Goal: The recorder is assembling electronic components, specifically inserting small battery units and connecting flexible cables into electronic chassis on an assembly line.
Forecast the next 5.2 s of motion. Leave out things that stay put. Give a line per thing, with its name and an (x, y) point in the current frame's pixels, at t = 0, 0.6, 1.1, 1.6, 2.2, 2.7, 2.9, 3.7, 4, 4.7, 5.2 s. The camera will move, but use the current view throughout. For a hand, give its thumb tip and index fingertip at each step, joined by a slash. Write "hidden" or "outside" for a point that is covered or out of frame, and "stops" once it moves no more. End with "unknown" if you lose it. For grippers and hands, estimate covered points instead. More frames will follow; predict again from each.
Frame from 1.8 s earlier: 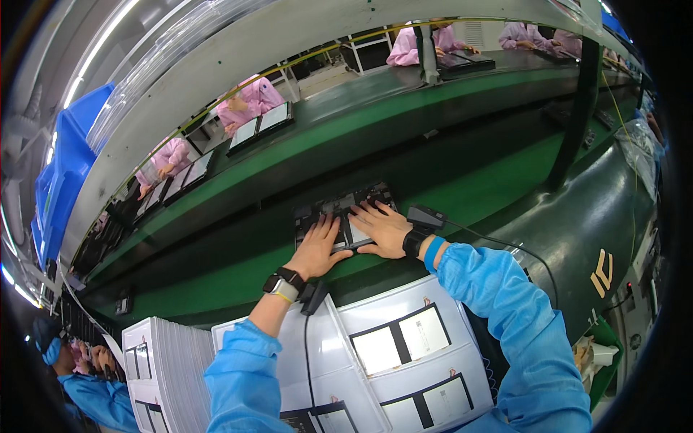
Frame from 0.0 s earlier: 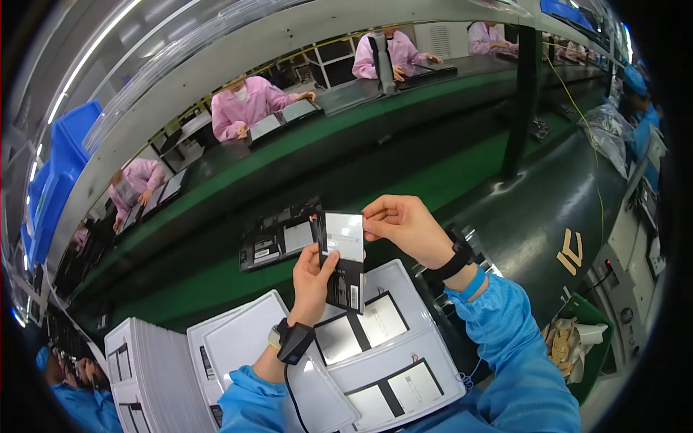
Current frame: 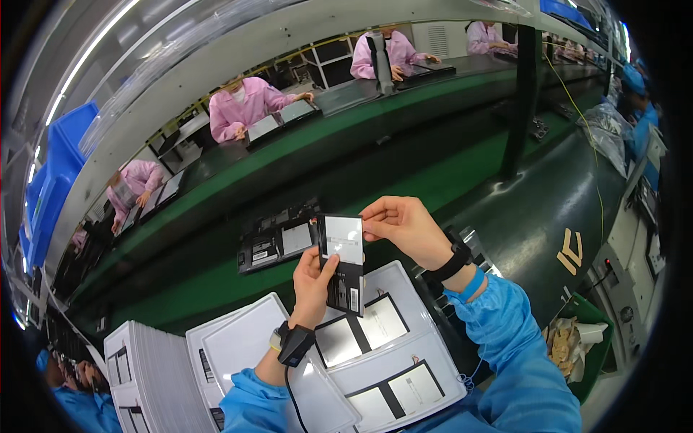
silver and black flat battery: (343, 263) (333, 259) (334, 264) (316, 258) (297, 258) (313, 259) (322, 259) (372, 236) (394, 226) (439, 233) (439, 233)
tan adhesive backing paper: hidden hidden (342, 255) (323, 255) (326, 269) (388, 259) (543, 256) hidden hidden hidden hidden
clear sheet of black tape strips: (468, 257) (468, 257) (468, 257) (468, 257) (468, 257) (468, 257) (468, 257) (468, 257) (466, 284) (483, 268) (456, 296)
left hand: (334, 255)/(329, 247) (324, 254)/(322, 249) (342, 263)/(327, 242) (322, 254)/(312, 240) (288, 253)/(302, 244) (283, 251)/(323, 236) (288, 247)/(342, 237) (366, 220)/(377, 229) (403, 219)/(394, 216) (457, 245)/(443, 242) (424, 250)/(420, 247)
right hand: (364, 225)/(360, 219) (349, 245)/(347, 241) (350, 250)/(347, 243) (334, 278)/(333, 267) (330, 297)/(329, 288) (411, 261)/(407, 251) (563, 256)/(560, 251) (542, 275)/(544, 266) (458, 243)/(460, 222) (486, 223)/(486, 223) (465, 247)/(471, 256)

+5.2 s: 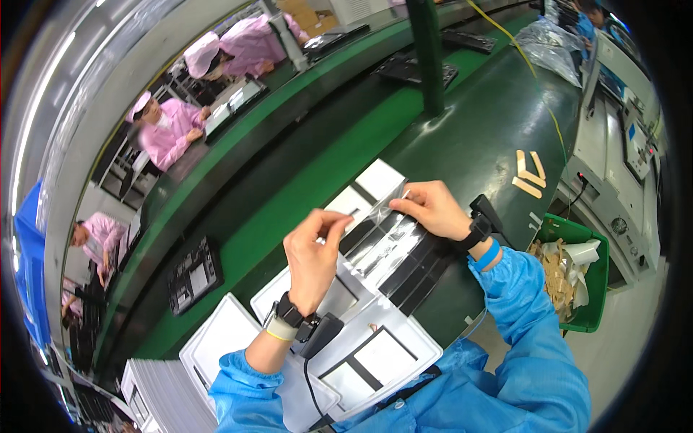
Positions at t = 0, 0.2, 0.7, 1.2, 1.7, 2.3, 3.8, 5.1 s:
clear sheet of black tape strips: (401, 254) (424, 249) (459, 242) (459, 242) (459, 242) (459, 242) (459, 242) (437, 272)
black tape strip: (351, 214) (296, 220) (310, 279) (322, 282) (322, 283) (322, 283) (322, 282) (319, 277)
left hand: (343, 218)/(338, 216) (285, 230)/(286, 222) (316, 305)/(320, 283) (315, 320)/(313, 300) (314, 326)/(310, 299) (316, 324)/(314, 299) (316, 326)/(316, 296) (410, 260)/(400, 237)
right hand: (395, 201)/(407, 209) (424, 206)/(432, 205) (324, 292)/(315, 263) (331, 266)/(326, 247) (335, 269)/(331, 249) (334, 269)/(330, 248) (337, 272)/(324, 248) (454, 266)/(464, 222)

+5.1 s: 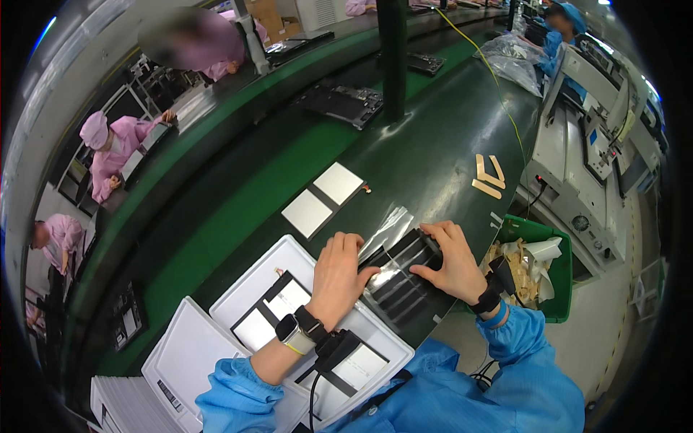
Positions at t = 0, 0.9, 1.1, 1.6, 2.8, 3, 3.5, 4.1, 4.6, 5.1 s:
clear sheet of black tape strips: (401, 275) (379, 275) (407, 260) stops
black tape strip: (371, 259) (288, 253) (296, 297) (350, 343) (341, 349) stops
left hand: (371, 265)/(361, 241) (285, 268)/(294, 264) (290, 313)/(305, 307) (329, 388)/(325, 366) (335, 385)/(332, 364) (335, 385)/(332, 363) (334, 385)/(331, 363) (336, 384)/(332, 357) (338, 384)/(330, 355) (332, 386)/(331, 356)
right hand: (417, 269)/(426, 224) (391, 247)/(412, 244) (403, 236)/(412, 212) (365, 325)/(353, 299) (356, 333)/(341, 307) (354, 334)/(339, 308) (354, 333)/(341, 307) (353, 333)/(341, 306) (353, 335)/(338, 305) (352, 335)/(338, 312)

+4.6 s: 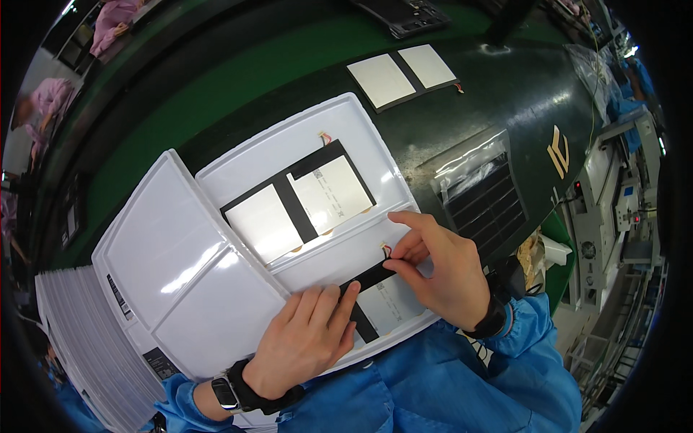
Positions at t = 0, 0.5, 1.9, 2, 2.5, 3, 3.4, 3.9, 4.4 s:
black tape strip: (315, 161) (315, 161) (300, 149) (283, 145) (174, 160) (50, 315) hidden hidden hidden
black tape strip: (374, 276) (372, 276) (376, 279) (373, 282) (289, 363) (100, 376) hidden hidden hidden
white tray with two batteries: (325, 236) (325, 236) (325, 233) (317, 232) (218, 293) (78, 365) (79, 347) (82, 360) (65, 378)
left hand: (350, 326)/(353, 285) (339, 326)/(353, 287) (290, 338)/(256, 312) (293, 338)/(257, 310) (142, 333)/(140, 304) (70, 389)/(66, 377) (70, 366)/(66, 359) (78, 382)/(72, 371) unknown
right hand: (394, 265)/(394, 219) (393, 264)/(391, 228) (437, 253)/(442, 222) (446, 255)/(452, 200) (437, 369)/(423, 265) (406, 321)/(380, 264) (392, 302)/(380, 257) (397, 290)/(389, 258) (404, 300)/(394, 276)

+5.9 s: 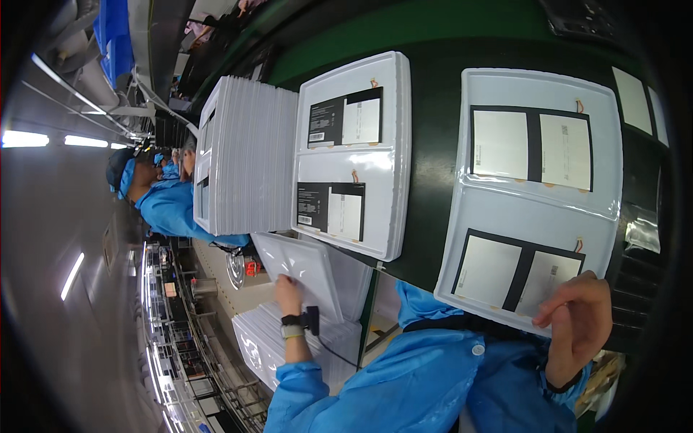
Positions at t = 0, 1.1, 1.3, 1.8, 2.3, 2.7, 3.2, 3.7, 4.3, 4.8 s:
empty white plastic tray: (300, 276) (325, 288) (325, 288) hidden hidden hidden hidden hidden hidden hidden
silver and black flat battery: (345, 119) (345, 119) (350, 120) (435, 74) (545, 123) (541, 103) (554, 121) (520, 74) (480, 43) (459, 51)
tan adhesive backing paper: hidden hidden hidden hidden hidden (580, 112) (580, 144) (543, 127) (531, 124) (656, 235)
left hand: (292, 282)/(286, 281) (345, 136)/(332, 113) (354, 146)/(331, 94) (427, 70)/(416, 37) (543, 114)/(538, 88) (532, 79)/(531, 70) (565, 159)/(549, 69) (550, 88)/(511, 34) (475, 9)/outside outside
right hand: (565, 307)/(563, 290) (550, 308)/(550, 296) (560, 328)/(563, 313) (612, 207)/(616, 161) (594, 125)/(594, 104) (593, 127)/(590, 114) (568, 151)/(569, 129) (544, 151)/(548, 128) (532, 193)/(536, 169) unknown

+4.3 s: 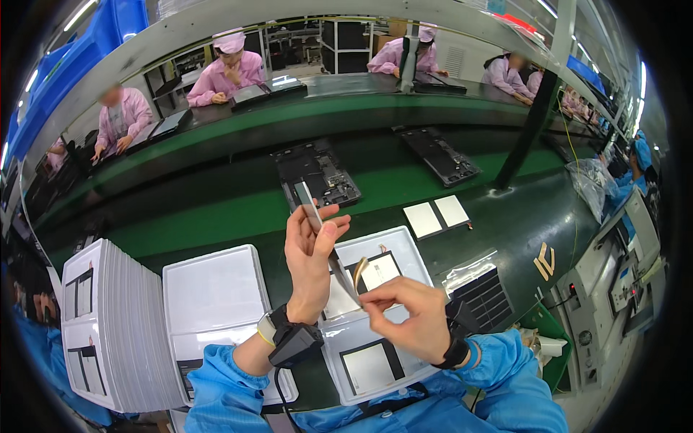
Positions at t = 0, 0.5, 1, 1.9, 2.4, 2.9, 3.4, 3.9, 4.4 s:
silver and black flat battery: (326, 240) (306, 246) (318, 247) (393, 218) (469, 171) (448, 153) (368, 155) (330, 186) (326, 186)
tan adhesive backing paper: (358, 274) (460, 272) (529, 340) hidden hidden hidden hidden hidden hidden
black tablet chassis: (315, 176) (315, 176) (315, 176) (315, 176) (337, 171) (338, 176) (340, 169) (334, 171) (326, 176)
left hand: (325, 221)/(318, 199) (283, 209)/(336, 201) (324, 214)/(346, 216) (301, 202)/(281, 187) (334, 199)/(323, 212) (310, 185)/(289, 179) (343, 181)/(340, 179) (299, 217)/(293, 162) (305, 215)/(301, 164)
right hand: (371, 306)/(369, 294) (487, 293)/(490, 282) (541, 333)/(541, 334) (413, 194)/(416, 189) (501, 155)/(508, 151) (486, 141)/(491, 137) (399, 135)/(400, 132) (358, 159)/(359, 156) (349, 169)/(352, 158)

